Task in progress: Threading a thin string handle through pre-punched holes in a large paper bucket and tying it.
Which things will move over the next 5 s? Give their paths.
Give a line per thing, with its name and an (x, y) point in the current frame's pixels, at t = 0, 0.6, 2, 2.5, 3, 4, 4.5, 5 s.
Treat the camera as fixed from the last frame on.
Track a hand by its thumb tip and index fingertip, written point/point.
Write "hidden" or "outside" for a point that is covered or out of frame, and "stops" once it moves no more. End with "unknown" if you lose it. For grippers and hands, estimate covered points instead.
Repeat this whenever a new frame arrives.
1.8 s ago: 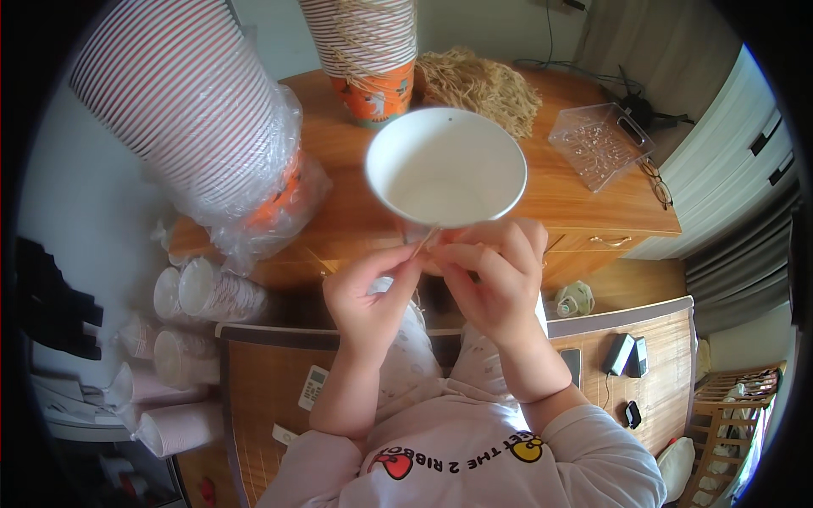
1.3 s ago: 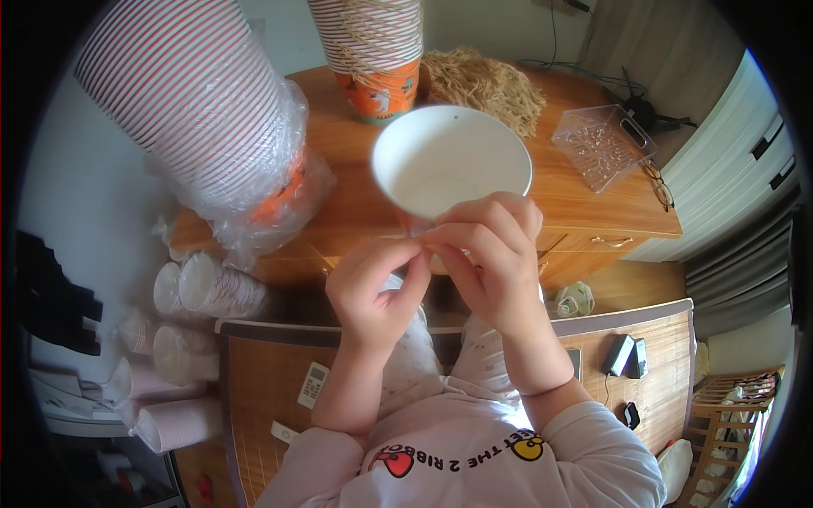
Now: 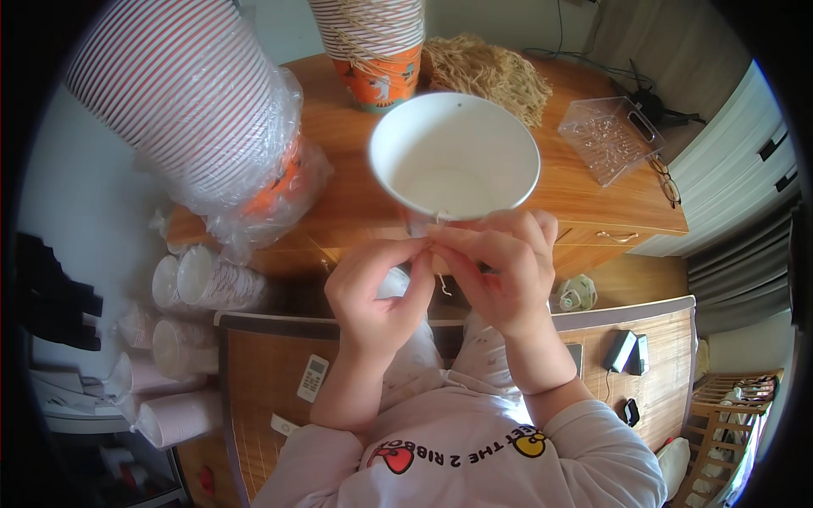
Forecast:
thin tan string handle: (433, 249) (434, 246) (440, 245) (445, 243) (453, 243) (455, 254) (449, 257) (447, 256)
left hand: (420, 254)/(417, 243) (420, 254)/(418, 245) (427, 256)/(424, 247) (430, 252)/(423, 244) (439, 247)/(445, 236) (444, 268)/(423, 255) (447, 265)/(453, 248) (436, 255)/(438, 246)
right hand: (440, 247)/(453, 228) (445, 251)/(450, 238) (448, 248)/(461, 234) (461, 247)/(500, 258) (464, 255)/(504, 250) (468, 263)/(507, 255) (465, 272)/(508, 265) (464, 269)/(509, 259)

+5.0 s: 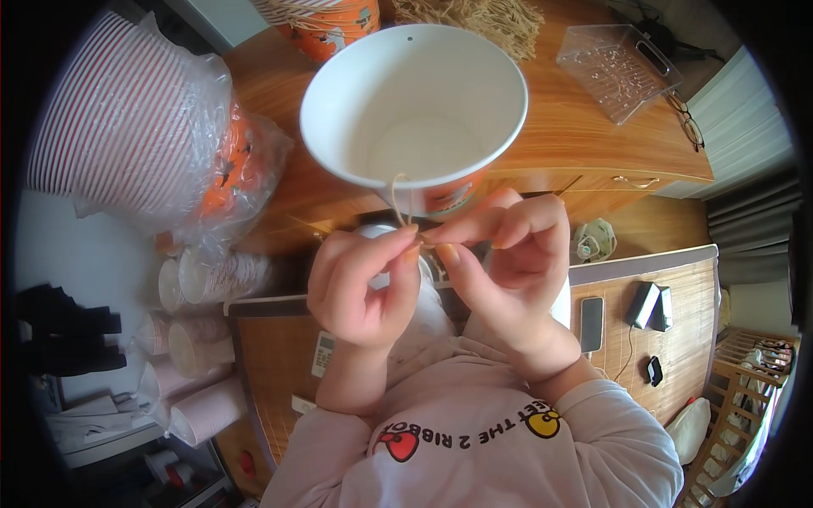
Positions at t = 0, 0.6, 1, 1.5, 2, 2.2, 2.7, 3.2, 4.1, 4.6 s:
thin tan string handle: (418, 236) (418, 228) (414, 232) (422, 233) (433, 230) (431, 225) (433, 225) (432, 231) (398, 234) (382, 233)
left hand: (407, 234)/(404, 225) (401, 233)/(399, 223) (401, 236)/(399, 228) (407, 238)/(405, 233) (415, 235)/(415, 229) (407, 236)/(412, 228) (409, 235)/(420, 226) (419, 243)/(431, 233) (385, 233)/(383, 224) (359, 266)/(347, 217)
right hand: (442, 251)/(500, 234) (443, 237)/(508, 216) (441, 241)/(503, 217) (447, 232)/(499, 208) (462, 224)/(493, 198) (458, 223)/(488, 194) (452, 224)/(494, 200) (451, 229)/(498, 212) (408, 238)/(431, 207) (393, 238)/(419, 226)

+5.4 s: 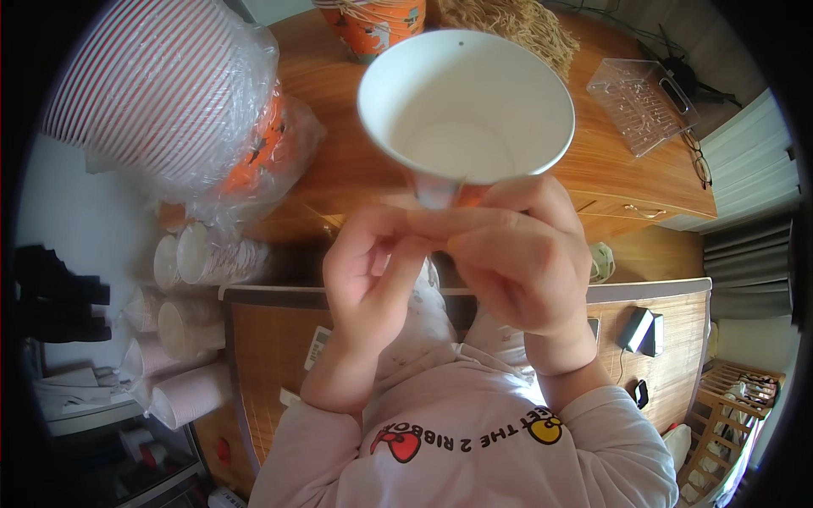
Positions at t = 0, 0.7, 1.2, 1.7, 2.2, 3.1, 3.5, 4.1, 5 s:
thin tan string handle: (440, 235) (447, 224) (453, 224) (452, 224) (449, 219) (445, 220) (441, 215) (439, 217) (447, 220)
left hand: (421, 240)/(416, 225) (437, 239)/(419, 218) (441, 235)/(441, 229) (438, 233)/(437, 228) (432, 231)/(435, 224) (424, 233)/(422, 221) (423, 231)/(426, 221) (429, 229)/(426, 222) (430, 230)/(426, 225)
right hand: (451, 250)/(457, 238) (466, 255)/(483, 239) (467, 239)/(498, 222) (466, 232)/(499, 215) (462, 237)/(496, 219) (457, 232)/(497, 204) (454, 230)/(495, 206) (460, 228)/(499, 207) (469, 236)/(514, 222)

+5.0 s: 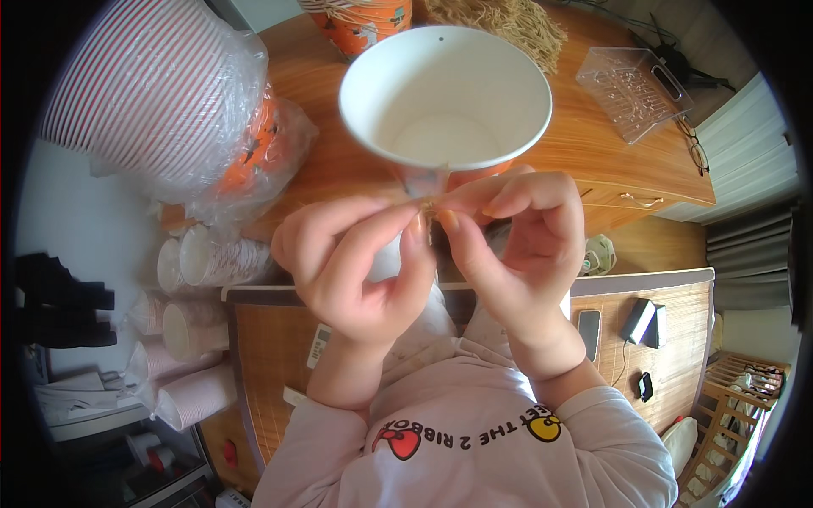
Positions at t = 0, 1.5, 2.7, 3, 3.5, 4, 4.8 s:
thin tan string handle: (428, 207) (436, 217) stops
left hand: (413, 219)/(409, 213) (422, 222)/(415, 216) (416, 234)/(413, 222) (413, 231)/(415, 219) (419, 229)/(419, 218) (421, 230)/(415, 216) (421, 235)/(414, 216)
right hand: (450, 222)/(493, 206) (445, 229)/(512, 202) (455, 237)/(498, 252) (455, 237)/(486, 229) (459, 232)/(490, 214) (458, 233)/(504, 201) (460, 229)/(491, 178)

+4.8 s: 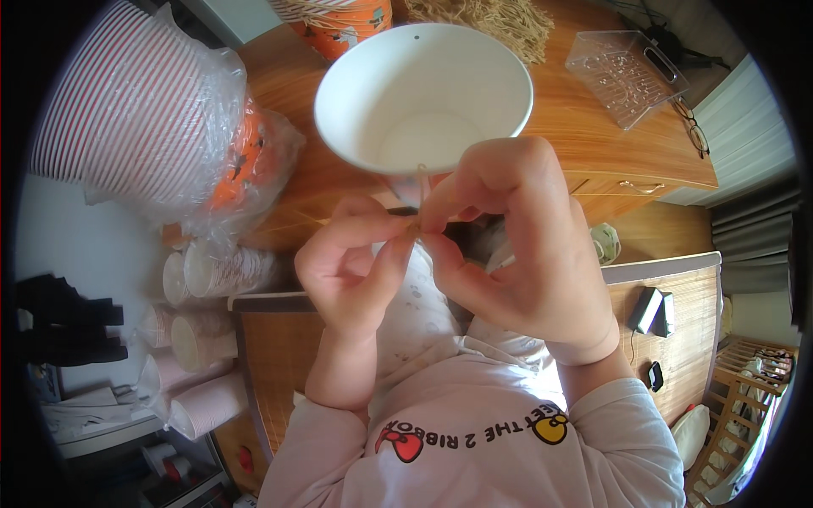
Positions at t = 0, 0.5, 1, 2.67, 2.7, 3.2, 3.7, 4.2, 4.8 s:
thin tan string handle: (418, 227) (419, 233) (408, 218) (405, 203) (405, 203) (409, 204) (414, 199) (415, 202) (420, 203)
left hand: (406, 240)/(396, 222) (399, 243)/(394, 226) (394, 238)/(377, 217) (382, 198)/(394, 188) (382, 198)/(394, 189) (396, 206)/(394, 198) (377, 202)/(383, 196) (384, 207)/(391, 203) (395, 208)/(392, 196)
right hand: (442, 233)/(464, 181) (442, 230)/(438, 184) (432, 227)/(442, 164) (445, 207)/(428, 183) (445, 208)/(428, 184) (445, 211)/(428, 181) (436, 232)/(429, 204) (425, 220)/(427, 200) (441, 216)/(443, 201)

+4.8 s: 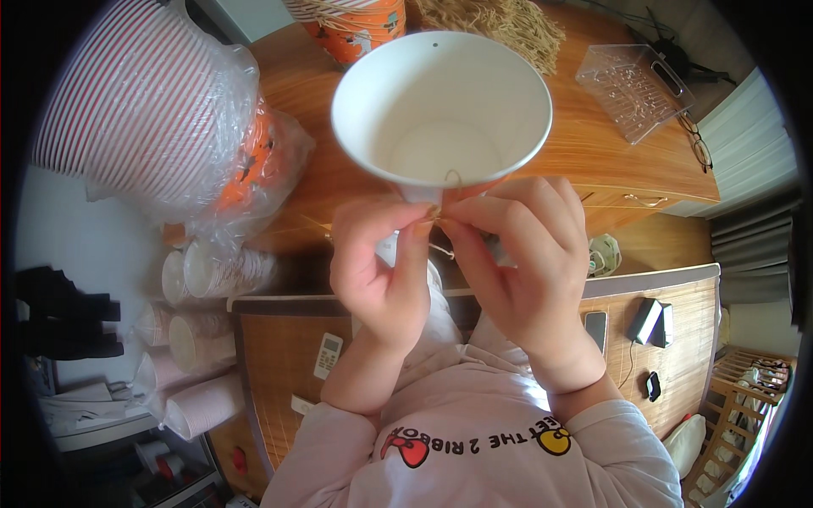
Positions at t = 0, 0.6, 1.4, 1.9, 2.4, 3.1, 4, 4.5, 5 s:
thin tan string handle: (437, 215) (441, 216) (443, 217) (445, 216) (449, 220) (438, 209) (446, 215) (450, 216) (461, 214)
left hand: (411, 218)/(408, 206) (429, 221)/(423, 212) (431, 219)/(427, 213) (432, 222)/(428, 212) (435, 223)/(433, 214) (418, 220)/(415, 198) (425, 221)/(430, 201) (430, 225)/(436, 206) (446, 232)/(441, 215)
right hand: (457, 228)/(462, 214) (472, 223)/(472, 212) (463, 225)/(465, 208) (462, 223)/(463, 209) (464, 229)/(467, 213) (457, 220)/(474, 208) (451, 231)/(489, 202) (449, 229)/(484, 202) (472, 232)/(509, 212)

